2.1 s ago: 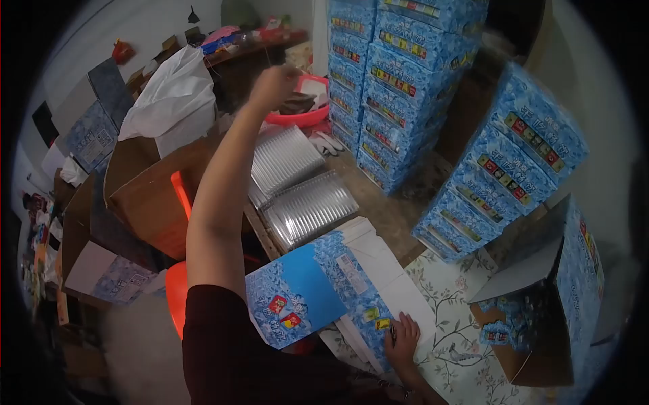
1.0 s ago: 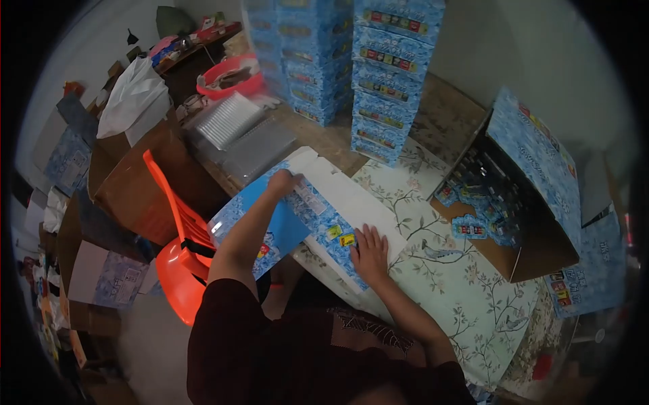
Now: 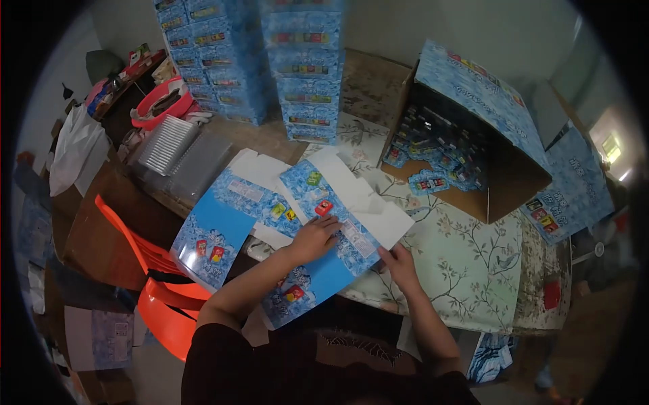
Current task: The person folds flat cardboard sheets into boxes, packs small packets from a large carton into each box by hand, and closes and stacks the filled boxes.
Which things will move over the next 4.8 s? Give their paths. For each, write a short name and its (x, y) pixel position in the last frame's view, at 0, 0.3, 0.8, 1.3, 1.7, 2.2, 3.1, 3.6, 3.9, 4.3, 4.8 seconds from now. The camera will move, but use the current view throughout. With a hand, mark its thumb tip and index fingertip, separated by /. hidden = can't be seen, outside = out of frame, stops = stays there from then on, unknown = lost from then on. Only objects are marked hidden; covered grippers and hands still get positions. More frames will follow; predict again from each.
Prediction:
blue printed cardboard display box: (337, 221) (366, 130) (341, 200) (346, 192) (345, 206) (350, 208) (349, 219) (335, 195) stops
clear ribbed plastic tray: (201, 167) (201, 167) (201, 167) (201, 167) (201, 167) (201, 167) (201, 167) (198, 168) (199, 168) (302, 158) (358, 192)
clear ribbed plastic tray: hidden hidden hidden hidden hidden hidden hidden hidden hidden (298, 153) (360, 187)
left hand: (333, 240)/(339, 224) (283, 167)/(266, 118) (348, 211)/(335, 213) (324, 142)/(330, 130) (336, 193)/(342, 186) (320, 192)/(303, 177) (224, 248)/(257, 202) (223, 159)/(214, 156) (208, 154)/(205, 156) (298, 181)/(294, 182) (330, 178)/(329, 168)
right hand: (379, 249)/(378, 248) (418, 191)/(420, 181) (380, 235)/(398, 213) (345, 230)/(349, 208) (369, 195)/(363, 181) (377, 191)/(385, 175) (384, 250)/(388, 223) (360, 233)/(359, 218) (359, 234)/(359, 218) (352, 215)/(364, 183) (391, 195)/(381, 187)

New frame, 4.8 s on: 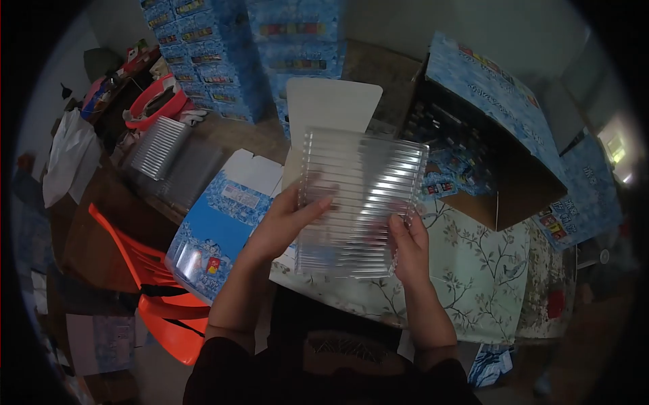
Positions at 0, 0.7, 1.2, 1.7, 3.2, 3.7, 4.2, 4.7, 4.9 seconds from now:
blue printed cardboard display box: (327, 157) (327, 157) (327, 157) (327, 157) (321, 190) (314, 194) stops
clear ribbed plastic tray: (360, 202) (273, 188) (202, 162) stops
clear ribbed plastic tray: (362, 202) (325, 174) (340, 186) (337, 185) (252, 172) stops
bunch of small blue packets: hidden hidden hidden hidden hidden hidden (426, 219) (422, 243) (419, 252)
left hand: (327, 197)/(326, 182) (241, 185)/(248, 185) (266, 174)/(268, 168) (267, 173)/(263, 186) (337, 240)/(334, 206) (335, 236)/(334, 206) (387, 258)/(392, 223) (404, 261)/(390, 213) (408, 265)/(396, 215)
right hand: (396, 215)/(385, 205) (358, 164)/(363, 164) (371, 182)/(376, 185) (360, 180)/(370, 188) (429, 130)/(434, 137) (445, 147)/(441, 137) (442, 225)/(443, 213) (441, 259)/(454, 232) (433, 268)/(438, 243)

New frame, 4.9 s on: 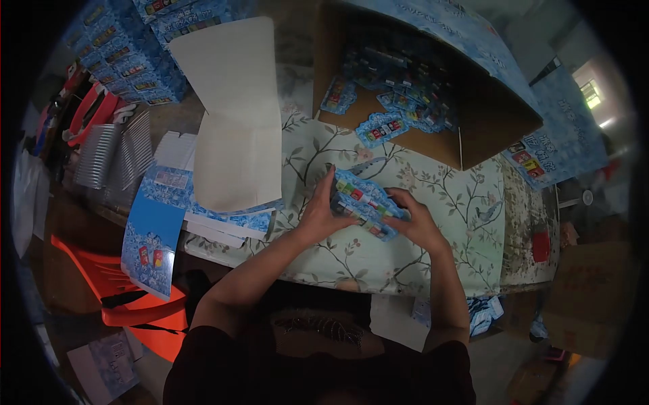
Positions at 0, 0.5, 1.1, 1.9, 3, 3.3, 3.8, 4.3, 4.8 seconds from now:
blue printed cardboard display box: (238, 164) (238, 164) (238, 164) (239, 170) (205, 176) stops
bunch of small blue packets: (365, 205) (364, 216) (362, 224) (222, 127) (212, 202) stops
left hand: (356, 221)/(331, 165) (347, 235)/(339, 183) (351, 234)/(343, 177) (195, 187)/(197, 174) (192, 220)/(158, 201) (302, 240)/(308, 221) (301, 243)/(311, 226) (300, 242)/(308, 228) (322, 191)/(296, 156)
right hand: (384, 222)/(387, 191) (380, 232)/(385, 203) (389, 234)/(390, 212) (239, 164)/(268, 108) (372, 75)/(364, 78) (349, 60)/(357, 58) (348, 67)/(357, 58) (382, 82)/(377, 80) (387, 179)/(389, 163)

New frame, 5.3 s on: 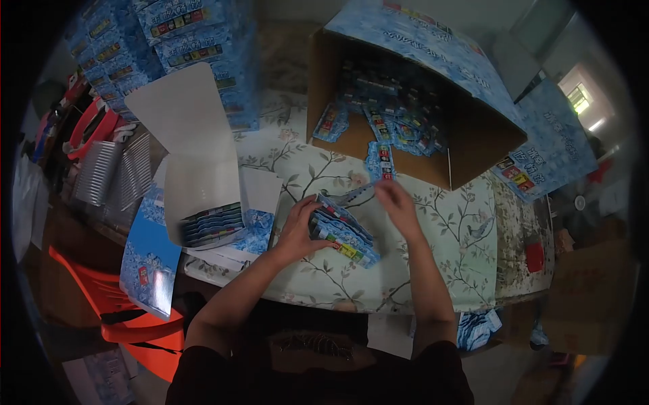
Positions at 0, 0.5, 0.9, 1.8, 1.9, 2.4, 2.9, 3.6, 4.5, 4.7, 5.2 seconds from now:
bunch of small blue packets: (343, 233) (354, 235) (355, 241) (360, 242) (360, 240) (359, 238) (351, 258) (359, 265) (361, 254) (364, 245) (190, 169)
small blue packet: (380, 162) (391, 162) (363, 220) hidden hidden hidden hidden hidden hidden hidden hidden
bunch of small blue packets: hidden hidden hidden (399, 124) (398, 123) (389, 171) (378, 198) (382, 188) stops
left hand: (330, 243)/(318, 199) (338, 247)/(329, 210) (338, 244)/(335, 218) (344, 250)/(345, 225) (344, 250)/(344, 226) (344, 250)/(343, 225) (331, 270)/(337, 247) (336, 278)/(348, 237) (353, 274)/(342, 216) (287, 258)/(275, 223) (167, 217)/(163, 203)
right hand: (374, 197)/(379, 181) (381, 165)/(387, 155) (386, 216)/(381, 206) (412, 104)/(410, 104) (411, 106)/(410, 104) (411, 179)/(409, 179) (386, 207)/(399, 183) (398, 237)/(397, 229) (369, 286)/(381, 243) (361, 275)/(378, 235) (206, 198)/(207, 147)

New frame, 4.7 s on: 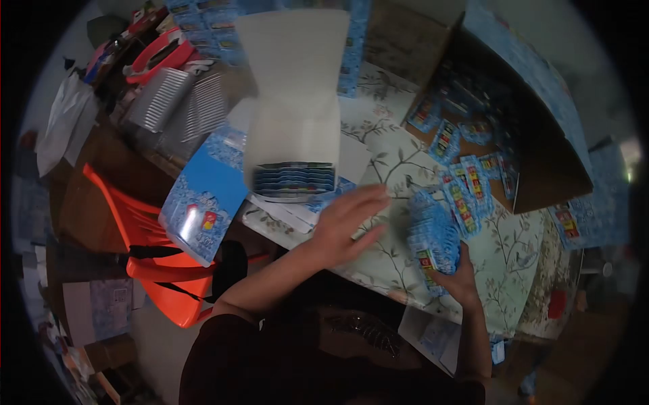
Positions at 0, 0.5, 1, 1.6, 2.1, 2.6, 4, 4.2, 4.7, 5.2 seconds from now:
bunch of small blue packets: (433, 241) (285, 115) (297, 157) (304, 147) (304, 147) (304, 147) (304, 147) (304, 147) (304, 147) (308, 156)
bunch of small blue packets: (469, 192) (469, 192) (469, 192) (453, 204) (460, 210) (445, 222) (426, 244) (422, 230) (434, 206) (290, 95)
small blue packet: hidden hidden hidden hidden hidden hidden (437, 193) (447, 204) stops
left hand: (377, 235)/(385, 197) (244, 158)/(241, 143) (253, 160)/(249, 144) (423, 226)/(426, 197) (413, 234)/(415, 200) (398, 239)/(400, 230) (405, 251)/(421, 220) (410, 241)/(420, 197) (401, 233)/(407, 187) (302, 149)/(298, 130)
right hand: (428, 270)/(451, 236) (298, 149)/(310, 98) (257, 140)/(276, 136) (470, 195)/(489, 186) (492, 204)/(497, 199) (460, 225)/(466, 217) (435, 204)/(451, 193) (432, 239)/(438, 222) (432, 233)/(449, 206) (308, 113)/(313, 79)

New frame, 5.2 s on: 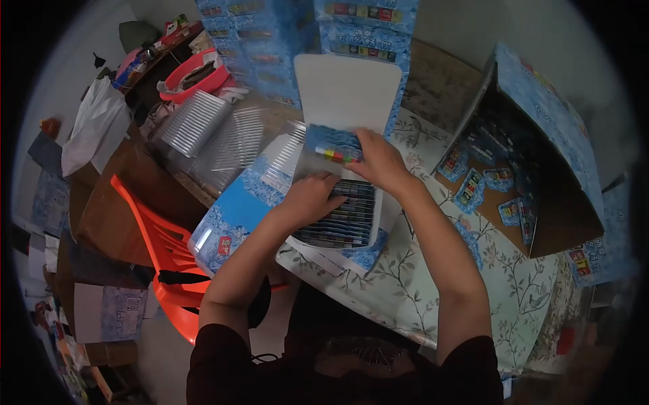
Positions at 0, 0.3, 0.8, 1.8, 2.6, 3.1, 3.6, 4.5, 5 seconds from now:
blue printed cardboard display box: (339, 197) (336, 198) (420, 259) (419, 267) (421, 272) (422, 271) (418, 267) outside outside
bunch of small blue packets: (345, 202) (416, 259) (416, 259) (416, 259) hidden hidden hidden hidden hidden
bunch of small blue packets: (334, 145) (433, 231) (433, 231) (433, 231) hidden hidden hidden hidden hidden
left hand: (342, 198)/(338, 179) (301, 176)/(292, 157) (384, 236)/(389, 211) (406, 274)/(400, 240) (383, 307)/(403, 278) (381, 310)/(401, 291) (383, 313)/(382, 261) outside (347, 267)/(343, 238)
right hand: (349, 164)/(356, 130) (372, 181)/(386, 189) (463, 263)/(463, 276) (429, 290)/(447, 270) (422, 317)/(433, 290) (413, 322)/(419, 305) (430, 313)/(440, 290) outside (368, 258)/(369, 236)

